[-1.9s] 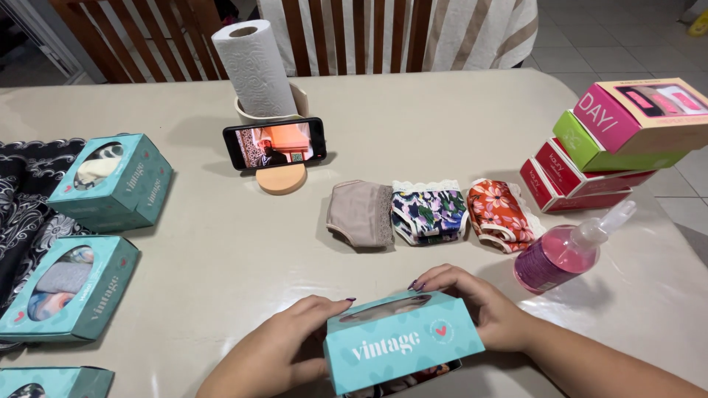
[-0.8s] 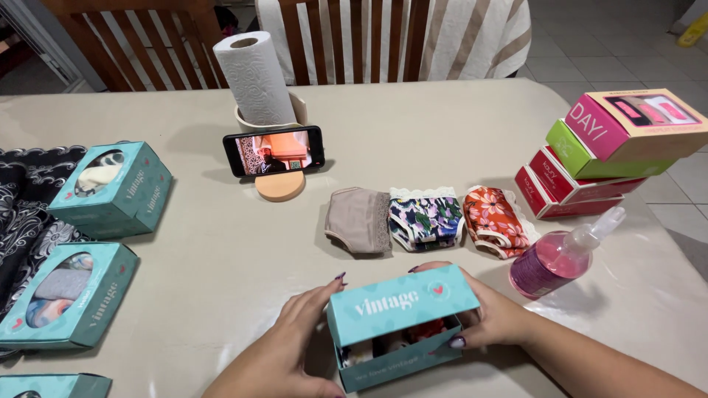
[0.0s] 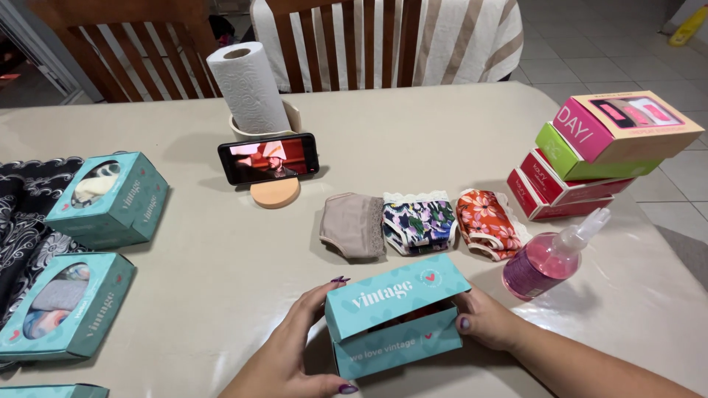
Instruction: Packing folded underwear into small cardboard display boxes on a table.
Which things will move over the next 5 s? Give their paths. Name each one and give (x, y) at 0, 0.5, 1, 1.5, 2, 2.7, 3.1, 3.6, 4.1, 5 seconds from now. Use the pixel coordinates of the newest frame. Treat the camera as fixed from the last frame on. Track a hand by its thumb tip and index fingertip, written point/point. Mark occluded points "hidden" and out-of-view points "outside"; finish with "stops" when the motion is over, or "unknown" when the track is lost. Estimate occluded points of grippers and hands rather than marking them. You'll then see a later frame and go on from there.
teal window box filled with underwear: (396, 316) (394, 316) (395, 315) (394, 316) (395, 316) (387, 308) (394, 305) (398, 308) (409, 314) (410, 311)
left hand: (351, 382)/(339, 284) (352, 382)/(340, 285) (351, 381)/(342, 285) (353, 385)/(343, 288) (354, 387)/(343, 286) (368, 358)/(332, 283) (362, 349)/(338, 290) (366, 355)/(346, 295) (370, 357)/(358, 302) (371, 357)/(360, 305)
right hand: (463, 321)/(423, 277) (459, 319)/(419, 282) (459, 317)/(422, 279) (456, 320)/(423, 280) (455, 319)/(424, 281) (457, 310)/(449, 238) (351, 385)/(329, 361) (356, 362)/(341, 338) (346, 360)/(341, 326) (367, 353)/(352, 314)

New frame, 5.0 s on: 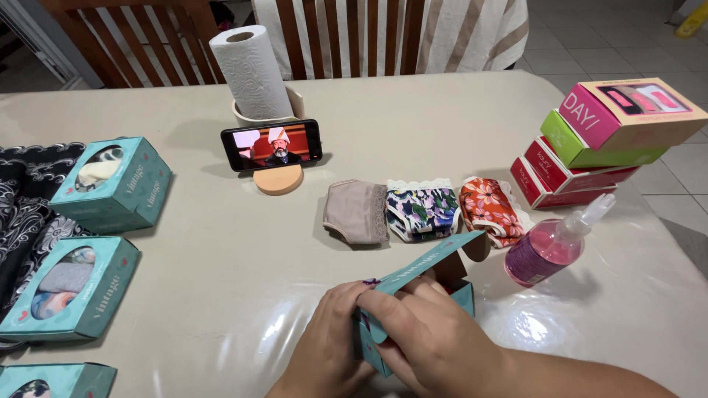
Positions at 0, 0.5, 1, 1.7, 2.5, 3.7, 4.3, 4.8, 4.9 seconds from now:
teal window box filled with underwear: (418, 294) (417, 294) (390, 299) (399, 298) (402, 304) (404, 309) stops
left hand: (378, 340)/(368, 289) (376, 341)/(360, 287) (376, 349)/(357, 281) (368, 344)/(359, 291) (370, 352)/(353, 288) (370, 357)/(361, 295) (374, 356)/(360, 296) (381, 359)/(361, 299) (383, 363)/(360, 301)
right hand: (377, 335)/(362, 296) (379, 331)/(357, 290) (400, 297)/(380, 272) (382, 323)/(358, 311) (384, 321)/(361, 315) (381, 323)/(360, 317) (380, 331)/(358, 312) (386, 328)/(358, 300) (385, 328)/(359, 300)

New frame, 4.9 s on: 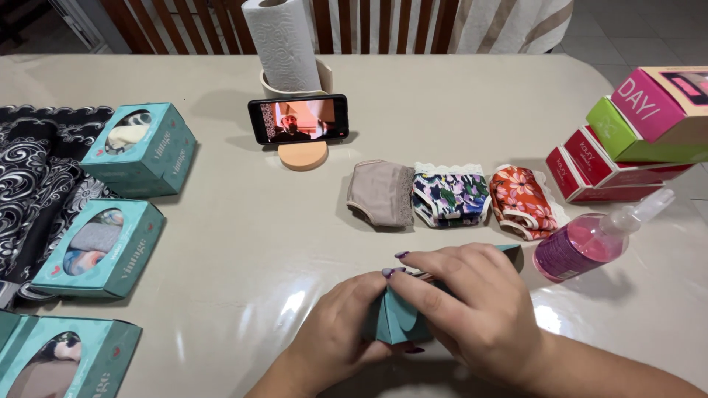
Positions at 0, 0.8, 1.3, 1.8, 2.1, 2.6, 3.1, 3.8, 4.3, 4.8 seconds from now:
teal window box filled with underwear: (436, 296) (433, 289) (412, 280) (399, 270) (400, 273) (400, 276) (402, 279) (402, 277) (409, 275) (412, 277)
left hand: (408, 343)/(389, 280) (393, 331)/(383, 271) (385, 320)/(374, 262) (370, 303)/(359, 247) (377, 309)/(369, 253) (377, 309)/(369, 254) (377, 311)/(368, 256) (374, 307)/(368, 255) (351, 304)/(358, 256) (350, 302)/(372, 281)
right hand: (423, 309)/(395, 278) (408, 319)/(386, 301) (434, 285)/(425, 238) (456, 252)/(443, 231) (463, 247)/(442, 232) (471, 249)/(442, 241) (474, 254)/(441, 247) (457, 291)/(443, 235) (461, 299)/(456, 234) (470, 301)/(459, 272)

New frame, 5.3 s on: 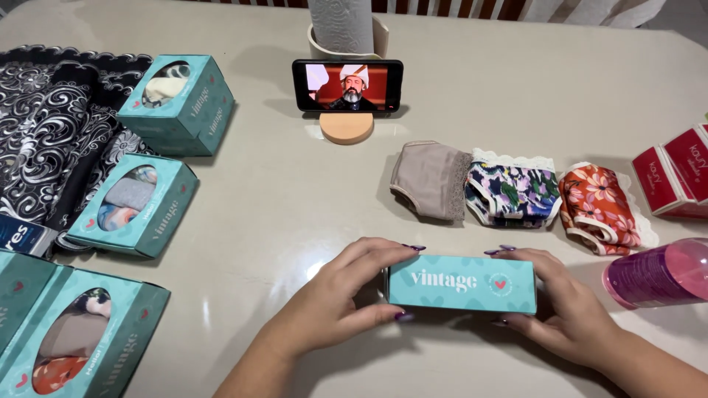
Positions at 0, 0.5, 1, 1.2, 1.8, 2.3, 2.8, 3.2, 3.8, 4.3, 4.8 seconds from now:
teal window box filled with underwear: (461, 285) (478, 299) (472, 296) (443, 290) (445, 317) (444, 317) (445, 315) (444, 316) (439, 305) (468, 311) (464, 315)
left hand: (402, 311)/(413, 254) (409, 354)/(407, 233) (404, 351)/(402, 230) (414, 350)/(401, 229) (428, 392)/(428, 246) (419, 384)/(419, 237) (420, 385)/(420, 238) (418, 387)/(422, 239) (418, 376)/(406, 230) (425, 375)/(430, 251) (420, 372)/(431, 250)
right hand: (509, 317)/(513, 255) (561, 335)/(562, 317) (547, 295)/(562, 258) (558, 304)/(571, 281) (536, 383)/(529, 343) outside/(530, 383) (499, 396)/(504, 375) (499, 396)/(506, 367) (500, 384)/(511, 304) (510, 371)/(545, 279) (499, 372)/(521, 287)

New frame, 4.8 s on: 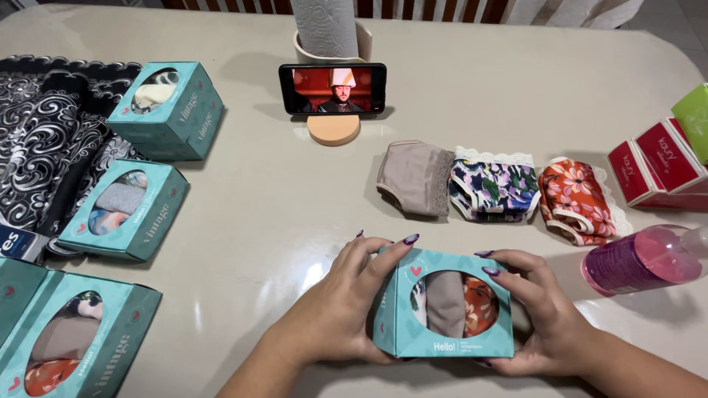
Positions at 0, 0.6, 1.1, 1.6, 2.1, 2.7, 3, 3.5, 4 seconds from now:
left hand: (403, 362)/(409, 243) (410, 339)/(420, 260) (411, 356)/(427, 269) (410, 356)/(424, 263) (412, 344)/(415, 254) (412, 347)/(410, 252) (413, 346)/(410, 251) (411, 348)/(409, 249) (407, 352)/(413, 254)
right hand: (481, 361)/(498, 277) (480, 356)/(499, 276) (478, 365)/(492, 282) (477, 359)/(481, 276) (472, 352)/(468, 272) stops

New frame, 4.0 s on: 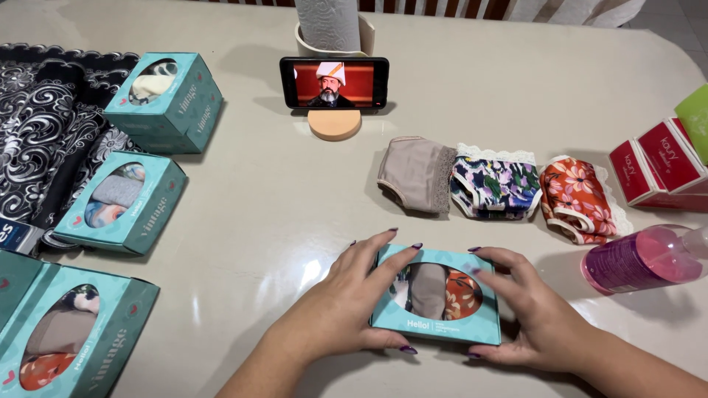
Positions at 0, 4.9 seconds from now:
teal window box filled with underwear: (436, 294) (11, 397)
empty teal window box: (13, 280) (44, 252)
left hand: (407, 349)/(414, 252) outside
right hand: (474, 354)/(473, 272) (499, 306)/(487, 273)

